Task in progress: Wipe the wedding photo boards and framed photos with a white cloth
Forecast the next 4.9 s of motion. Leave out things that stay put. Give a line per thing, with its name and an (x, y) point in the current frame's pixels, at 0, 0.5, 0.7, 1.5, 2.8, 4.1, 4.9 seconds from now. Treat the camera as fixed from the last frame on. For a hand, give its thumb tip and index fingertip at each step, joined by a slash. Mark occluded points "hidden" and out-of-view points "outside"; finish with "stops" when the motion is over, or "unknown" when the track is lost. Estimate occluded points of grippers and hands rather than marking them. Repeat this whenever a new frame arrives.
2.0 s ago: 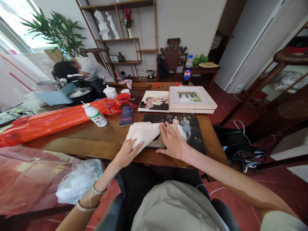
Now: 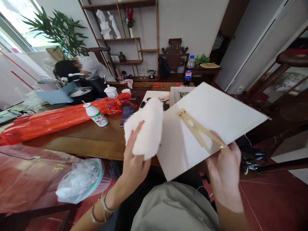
white cloth: (145, 128) (158, 142) (154, 139) (149, 135) (151, 144) (153, 119) (154, 128)
dark wedding photo board with white back and gold stand: (205, 127) (193, 134) (182, 135) (174, 134) stops
left hand: (153, 155)/(161, 149) (164, 156)/(162, 163) (159, 150)/(156, 158) (149, 149)/(152, 149) (157, 161)/(157, 163) (154, 129)/(157, 128) (152, 139)/(154, 139)
right hand: (213, 132)/(217, 127) (204, 140)/(207, 134) (211, 138)/(208, 133) (198, 140)/(198, 137) (188, 134)/(186, 125) stops

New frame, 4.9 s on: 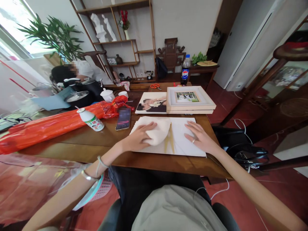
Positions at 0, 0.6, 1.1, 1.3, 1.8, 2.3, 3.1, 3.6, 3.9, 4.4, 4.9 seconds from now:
white cloth: (151, 130) (151, 132) (150, 121) (160, 129) (164, 127) (170, 135) (188, 120) (175, 139) (182, 155) (174, 140) (160, 123)
left hand: (149, 142)/(152, 142) (152, 146)/(151, 147) (156, 131)/(159, 127) (167, 144)/(168, 144) (170, 138)/(173, 135) (176, 150)/(177, 147) (199, 122)/(195, 124) (185, 149)/(183, 147) (193, 170)/(190, 164) (180, 155)/(180, 153) (162, 133)/(167, 132)
right hand: (186, 136)/(184, 126) (186, 136)/(184, 126) (186, 136)/(184, 126) (187, 137)/(184, 126) (187, 136)/(184, 126) (189, 134)/(185, 125) (190, 137)/(186, 128) (194, 133)/(187, 125) (193, 134)/(187, 126) (193, 135)/(187, 127) (190, 136)/(187, 127)

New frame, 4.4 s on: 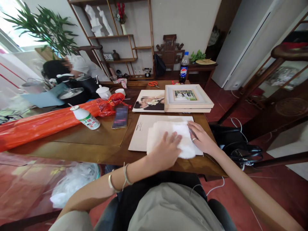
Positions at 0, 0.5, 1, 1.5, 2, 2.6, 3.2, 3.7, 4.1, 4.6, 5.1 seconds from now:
white cloth: (171, 139) (158, 122) (158, 147) (145, 120) (146, 145) (148, 116) (147, 144) (144, 126) (144, 144) (144, 124) (143, 139)
left hand: (177, 154)/(177, 151) (159, 132)/(164, 131) (162, 163)/(163, 162) (148, 130)/(152, 128) (141, 159)/(146, 162) (150, 123)/(149, 124) (144, 159)/(148, 162) (145, 137)/(147, 139) (146, 156)/(144, 160) (142, 134)/(146, 136) (154, 158)/(148, 157)

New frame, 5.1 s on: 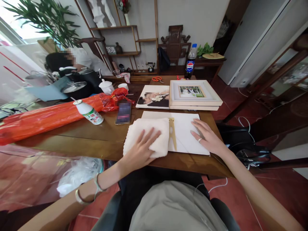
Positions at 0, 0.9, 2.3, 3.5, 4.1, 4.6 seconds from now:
white cloth: (147, 137) (151, 142) (162, 126) (164, 120) (174, 130) (182, 152)
left hand: (158, 156)/(152, 155) (160, 159)/(151, 160) (167, 133)/(165, 137) (169, 128)/(171, 129) (185, 138)/(183, 137) (199, 171)/(197, 166)

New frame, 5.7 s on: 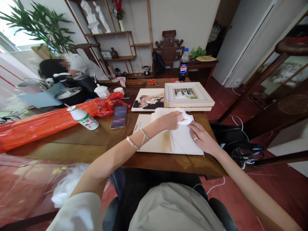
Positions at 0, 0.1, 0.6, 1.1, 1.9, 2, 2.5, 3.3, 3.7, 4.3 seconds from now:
white cloth: (172, 119) (162, 119) (141, 119) (141, 136) (142, 143) (141, 138) (147, 121) (147, 124) (154, 134) (156, 120)
left hand: (175, 121)/(181, 123) (167, 123)/(173, 124) (138, 128)/(146, 128) (138, 151)/(147, 153) (148, 156)/(147, 160) (148, 148)/(148, 152) (154, 126)/(161, 123) (152, 133)/(150, 137) (158, 148)/(157, 148) (158, 128)/(163, 128)

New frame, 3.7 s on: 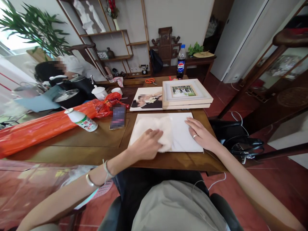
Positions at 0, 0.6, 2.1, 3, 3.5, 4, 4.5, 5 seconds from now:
white cloth: (153, 133) (155, 119) (169, 141) (178, 155) (172, 118) (174, 134) (176, 153) (180, 151)
left hand: (158, 146)/(156, 147) (157, 126)/(162, 126) (179, 156)/(177, 153) (194, 169)/(195, 158) (186, 123)/(186, 123) unknown

